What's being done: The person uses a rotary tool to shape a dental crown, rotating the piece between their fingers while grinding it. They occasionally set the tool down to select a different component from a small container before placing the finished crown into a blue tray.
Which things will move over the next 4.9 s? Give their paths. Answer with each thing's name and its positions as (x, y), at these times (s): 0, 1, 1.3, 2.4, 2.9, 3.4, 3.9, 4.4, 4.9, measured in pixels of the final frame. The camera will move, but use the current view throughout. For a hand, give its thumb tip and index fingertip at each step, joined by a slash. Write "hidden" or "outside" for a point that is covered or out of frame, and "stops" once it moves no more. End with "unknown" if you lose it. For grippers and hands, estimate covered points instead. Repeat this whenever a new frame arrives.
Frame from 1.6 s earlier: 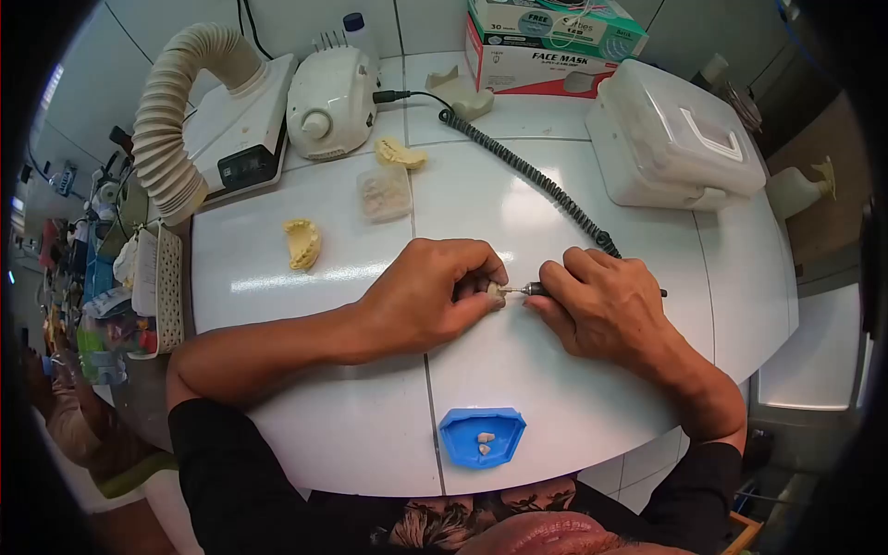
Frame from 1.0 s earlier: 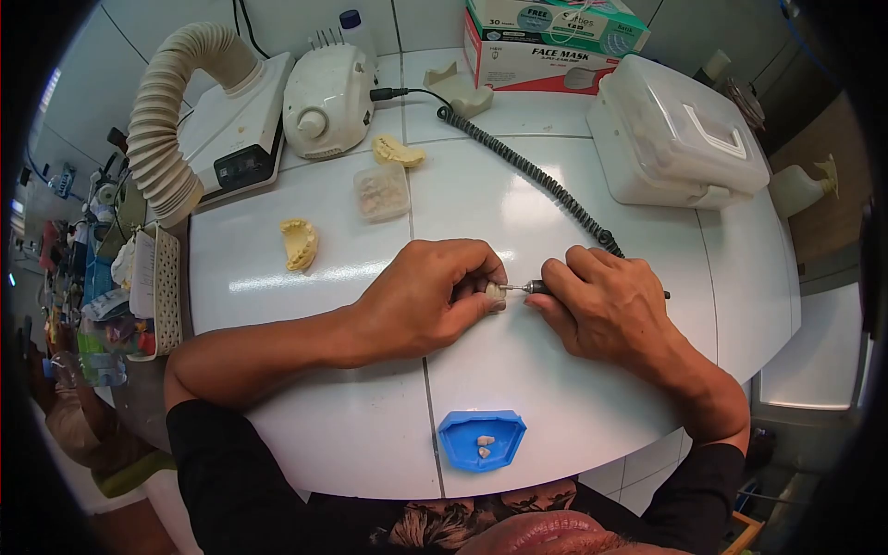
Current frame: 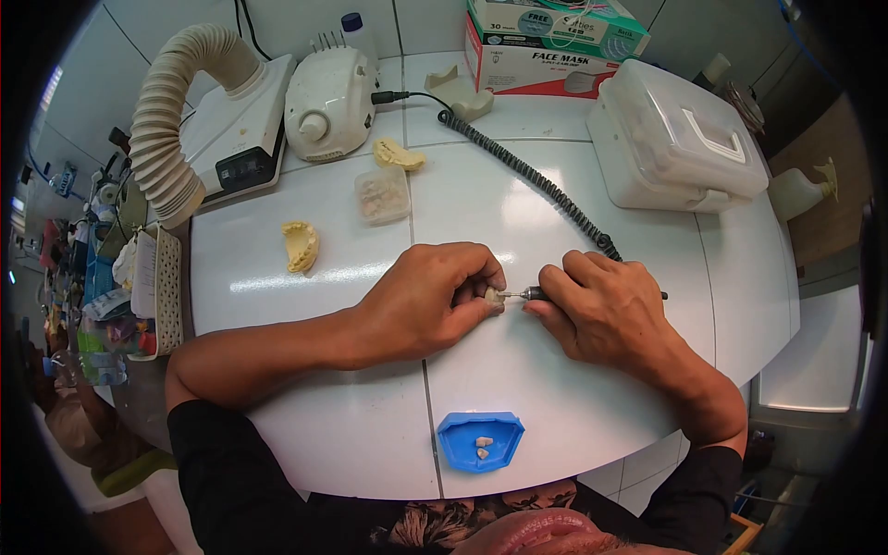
left hand: (491, 309)/(490, 288) (492, 304)/(508, 282) (489, 303)/(507, 283) (479, 310)/(506, 299) (486, 299)/(496, 289) stops

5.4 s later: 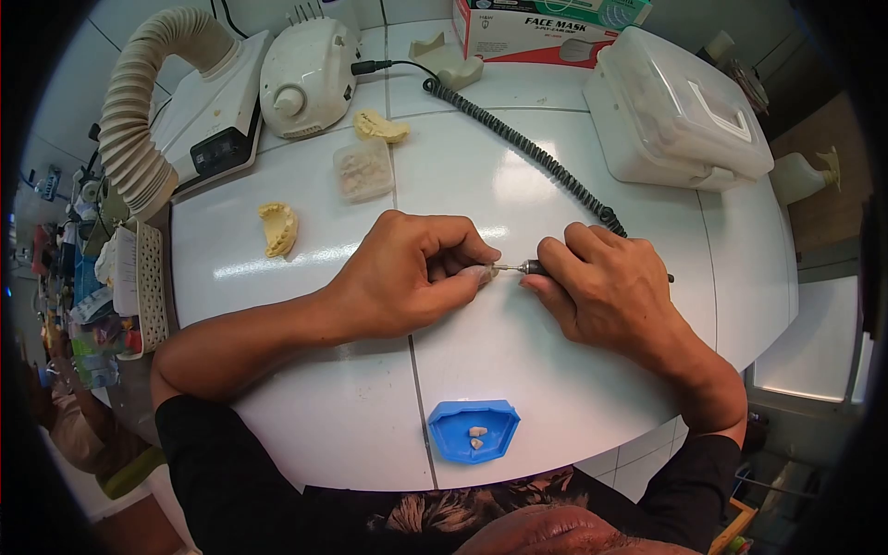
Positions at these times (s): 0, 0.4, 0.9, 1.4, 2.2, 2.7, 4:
small ivory dental crown: (490, 271) (490, 270) (493, 250) (491, 245) (488, 252) stops
left hand: (481, 280)/(487, 266) (480, 282)/(484, 268) (488, 268)/(474, 261) (488, 266)/(468, 262) (480, 267)/(470, 254) (480, 273)/(476, 260) (471, 265)/(482, 252)
right hand: (528, 281)/(560, 268) (530, 278)/(563, 268) (542, 268)/(570, 265) (529, 276)/(561, 271) stops

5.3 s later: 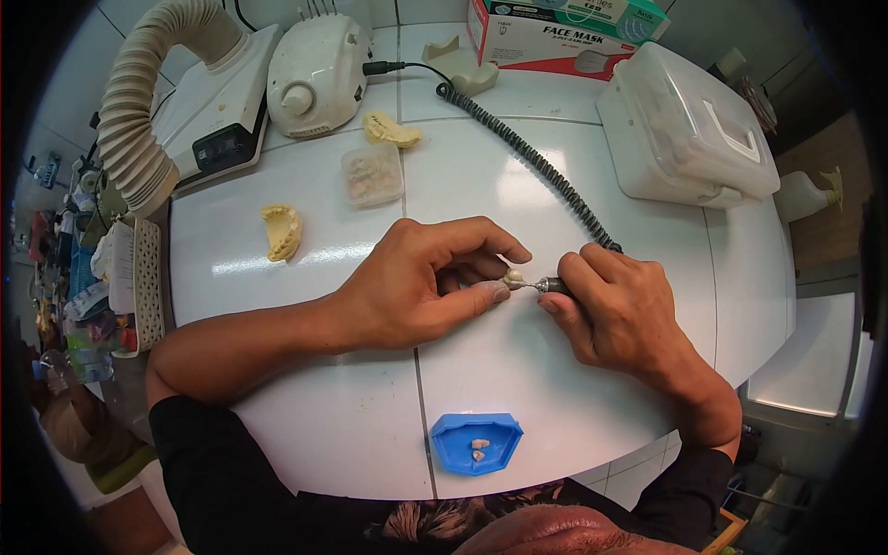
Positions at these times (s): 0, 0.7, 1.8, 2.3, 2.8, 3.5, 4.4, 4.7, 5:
small ivory dental crown: (512, 279) (502, 286) (500, 285) (498, 280) stops
left hand: (495, 296)/(510, 269) (487, 303)/(493, 285) (496, 305)/(494, 282) (497, 297)/(499, 279) (495, 298)/(495, 280) stops

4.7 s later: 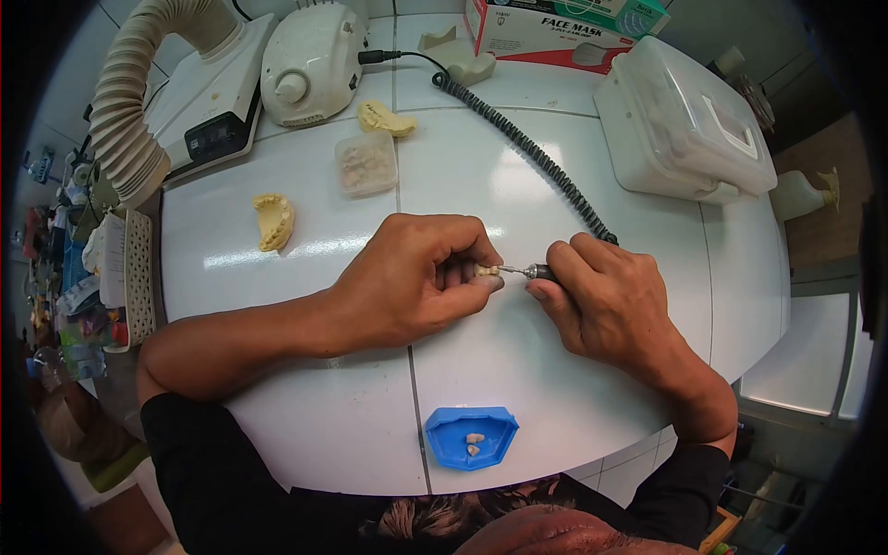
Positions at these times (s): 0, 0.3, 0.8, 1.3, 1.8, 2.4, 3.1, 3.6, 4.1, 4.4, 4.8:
dark gray corded rotary handpiece: (541, 272) (537, 273) (537, 274) (538, 274) (545, 271) (543, 272) (538, 271) (764, 299) (726, 308) (730, 301) (745, 330)
left hand: (490, 287)/(486, 271) (491, 287)/(487, 271) (491, 288)/(487, 271) (491, 287)/(486, 271) (488, 284)/(494, 265) (488, 284)/(501, 264) (487, 286)/(491, 263) (495, 273)/(488, 255) (459, 268)/(461, 251) (483, 266)/(485, 249) (484, 273)/(488, 254)
right hand: (527, 289)/(562, 280) (525, 291)/(562, 280) (524, 292)/(561, 281) (526, 292)/(560, 280) (533, 287)/(567, 280) (531, 287)/(566, 279) (526, 287)/(561, 278) (648, 379)/(695, 356) (688, 432)/(734, 408) (720, 442)/(758, 422) (707, 449)/(745, 431)

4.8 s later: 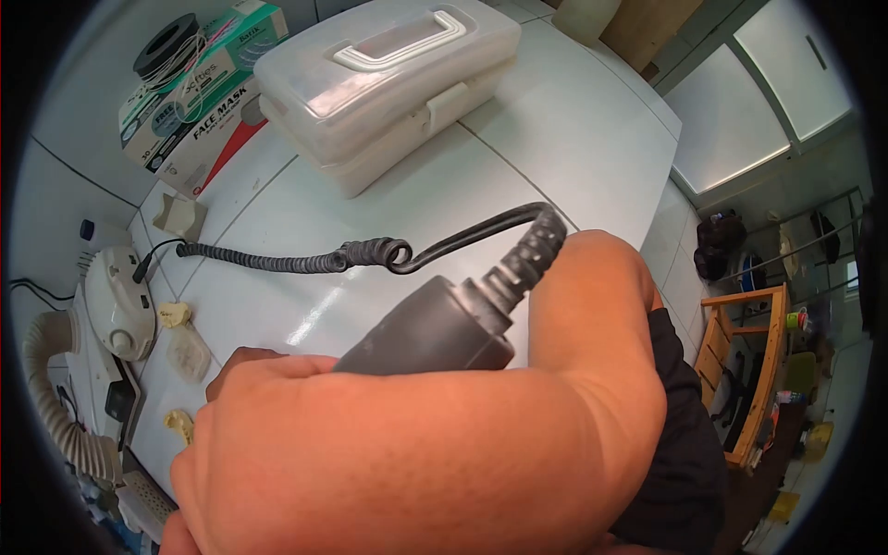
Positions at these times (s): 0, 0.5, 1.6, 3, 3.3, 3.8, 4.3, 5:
small ivory dental crown: hidden (288, 371) (240, 342) (266, 368) stops
dark gray corded rotary handpiece: (416, 340) (314, 353) (276, 338) (306, 335) stops
left hand: (295, 369)/(287, 354) (296, 383)/(284, 364) (251, 355)/(238, 337) (272, 376)/(259, 372) (273, 376)/(259, 373) (274, 376)/(259, 374) (275, 375)/(262, 371) (274, 375)/(264, 363)
right hand: (356, 529)/(386, 516) (280, 524)/(301, 517) (280, 369)/(288, 326) (311, 354)/(330, 330) stops

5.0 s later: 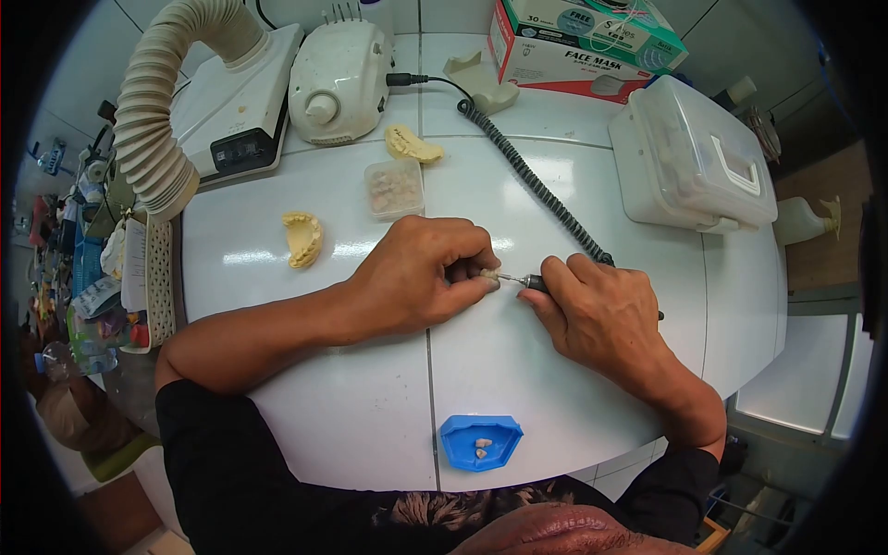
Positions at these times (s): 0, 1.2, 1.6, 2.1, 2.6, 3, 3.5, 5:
left hand: (487, 287)/(485, 270) (488, 287)/(485, 268) (488, 291)/(490, 271) (487, 282)/(497, 261) (489, 291)/(505, 268) (490, 283)/(503, 259) (489, 294)/(513, 269) (488, 296)/(496, 276)

